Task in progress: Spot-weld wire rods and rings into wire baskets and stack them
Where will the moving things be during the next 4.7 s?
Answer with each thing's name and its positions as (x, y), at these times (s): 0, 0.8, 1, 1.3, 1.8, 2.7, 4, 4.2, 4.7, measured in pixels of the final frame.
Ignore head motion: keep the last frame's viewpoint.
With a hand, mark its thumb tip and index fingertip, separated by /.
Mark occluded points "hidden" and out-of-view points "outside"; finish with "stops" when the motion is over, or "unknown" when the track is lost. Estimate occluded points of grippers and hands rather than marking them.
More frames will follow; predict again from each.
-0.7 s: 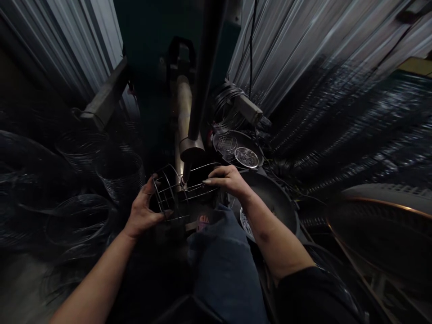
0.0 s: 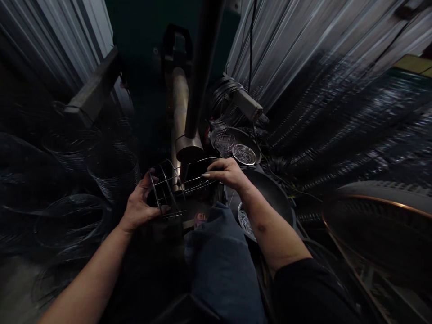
wire basket with loop handle: (179, 187) (180, 187) (180, 186) (180, 186) (179, 188) (157, 251) (170, 255) (173, 278) (159, 257)
left hand: (169, 205)/(151, 170) (170, 204)/(155, 171) (171, 204)/(156, 171) (170, 203)/(156, 171) (169, 205)/(155, 172) (127, 279)/(135, 261) (166, 289)/(149, 245) unknown
right hand: (203, 176)/(207, 175) (202, 173)/(205, 173) (205, 172)/(208, 170) (208, 168)/(212, 168) (209, 169)/(212, 170) outside/(143, 316) (172, 300)/(169, 238) (199, 270)/(194, 255) (177, 230)/(180, 225)

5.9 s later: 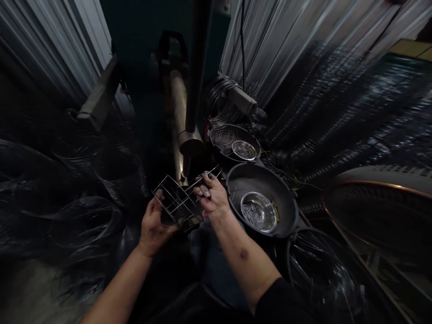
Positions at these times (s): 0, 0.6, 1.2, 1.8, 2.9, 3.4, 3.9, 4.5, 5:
wire basket with loop handle: (182, 198) (182, 193) (182, 188) (181, 191) (178, 185) (182, 181) (179, 186) (185, 241) (195, 267)
left hand: (180, 215)/(161, 191) (181, 208)/(160, 182) (182, 203)/(166, 178) (185, 208)/(168, 188) (185, 201)/(163, 179) unknown
right hand: (202, 172)/(207, 176) (200, 166)/(204, 168) (201, 162)/(205, 166) (200, 170)/(205, 172) (193, 161)/(198, 164) (193, 160)/(197, 163) (191, 167)/(195, 169) (150, 278)/(150, 271) (207, 217)/(198, 211)

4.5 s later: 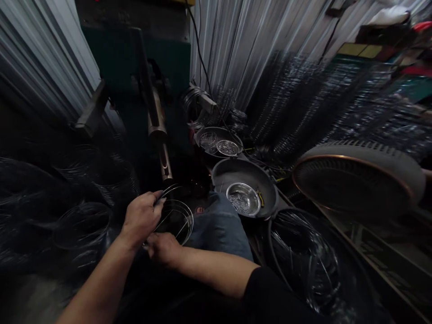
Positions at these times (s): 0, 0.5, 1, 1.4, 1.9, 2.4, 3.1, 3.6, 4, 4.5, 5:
wire basket with loop handle: (170, 221) (169, 225) (172, 230) (174, 227) (174, 222) (176, 222) (174, 218) (173, 218) (172, 218) (171, 219) (155, 242)
left hand: (165, 197)/(163, 192) (160, 202)/(162, 190) (159, 184)/(162, 177) (156, 177)/(160, 180) (158, 174)/(162, 174) (158, 174)/(162, 173) (152, 180)/(152, 175) (152, 178)/(151, 174) (154, 176)/(153, 174) (137, 202)/(144, 204) (124, 245)/(128, 241)
right hand: (143, 254)/(143, 250) (179, 192)/(172, 188) (175, 177)/(173, 177) (174, 172)/(174, 175) (177, 170)/(174, 170) (179, 170)/(174, 169) (178, 168)/(179, 167) (178, 168)/(181, 168) (180, 168)/(184, 168) (181, 173)/(186, 173) (210, 187)/(209, 184)

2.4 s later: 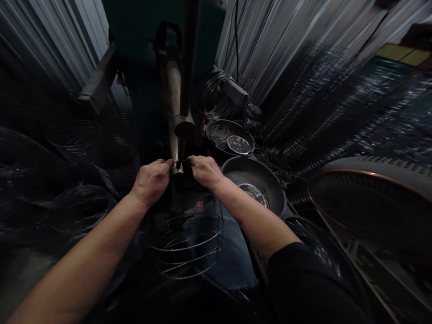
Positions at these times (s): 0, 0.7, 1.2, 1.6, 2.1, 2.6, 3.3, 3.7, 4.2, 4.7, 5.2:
wire basket with loop handle: (186, 222) (184, 219) (184, 220) (184, 220) (181, 219) (159, 240) (163, 235) (161, 228) (164, 217) (160, 207) (159, 195)
small wire piece: hidden hidden hidden hidden hidden hidden hidden hidden (200, 203) (181, 196) (181, 185)
left hand: (171, 167)/(174, 166) (165, 174)/(163, 167) (166, 171)/(163, 166) (167, 170)/(165, 166) (142, 195)/(150, 198) (126, 241)/(130, 237) (134, 241)/(134, 231) (136, 228)/(136, 219) (142, 215)/(140, 207) (142, 208)/(137, 200) (143, 196)/(136, 188)
right hand: (193, 164)/(187, 162) (194, 162)/(193, 161) (194, 163)/(197, 162) (197, 163)/(199, 162) (199, 169)/(203, 169) (223, 186)/(221, 182) (243, 205)/(244, 205) (252, 208)/(250, 205) (199, 208)/(195, 208) (184, 199)/(186, 201) (183, 189)/(187, 189)

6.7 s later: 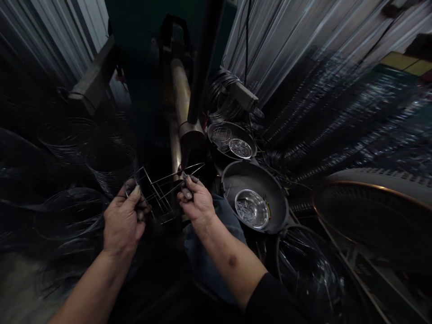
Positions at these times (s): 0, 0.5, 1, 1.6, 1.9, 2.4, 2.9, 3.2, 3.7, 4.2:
wire basket with loop handle: (159, 193) (163, 196) (155, 192) (153, 196) (152, 198) (154, 199) (148, 241) (138, 257) (147, 240) (154, 249)
left hand: (144, 187)/(137, 181) (146, 187)/(143, 187) (142, 181)/(135, 182) (143, 183)/(137, 186) (144, 187)/(136, 186) (144, 188)/(137, 191) (105, 243)/(96, 259) (76, 243)/(96, 243) (147, 289)/(146, 274) (143, 250)/(148, 240)
right hand: (185, 178)/(189, 178) (175, 184)/(180, 184) (171, 173)/(175, 176) (167, 186)/(168, 186) (168, 207)/(166, 206) (177, 215)/(175, 213) (198, 228)/(200, 219) (195, 236)/(196, 234) (202, 226)/(204, 228) (250, 207)/(250, 205)

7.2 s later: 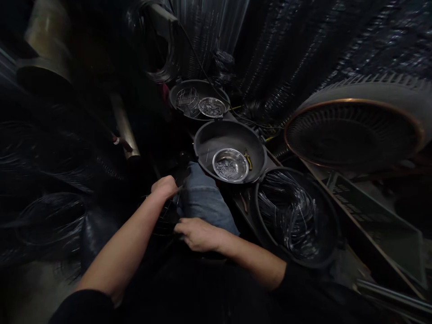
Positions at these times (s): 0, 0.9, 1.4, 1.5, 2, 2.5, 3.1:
wire basket with loop handle: (167, 214) (147, 214) (108, 191) (107, 188) (101, 178) (94, 172) (94, 176)
small wire piece: hidden (168, 207) (120, 185) (119, 181) (113, 163) (109, 153) (111, 150)
left hand: (175, 189)/(175, 189) (147, 217)/(141, 205) (118, 197)/(116, 182) (117, 193)/(116, 178) (111, 176)/(113, 166) (106, 163)/(110, 159) (112, 161)/(114, 162)
right hand: (185, 236)/(175, 235) (173, 208)/(174, 210) (121, 190)/(129, 192) (117, 185)/(127, 187) (110, 169)/(121, 171) (107, 156)/(118, 159) (113, 150)/(122, 154)

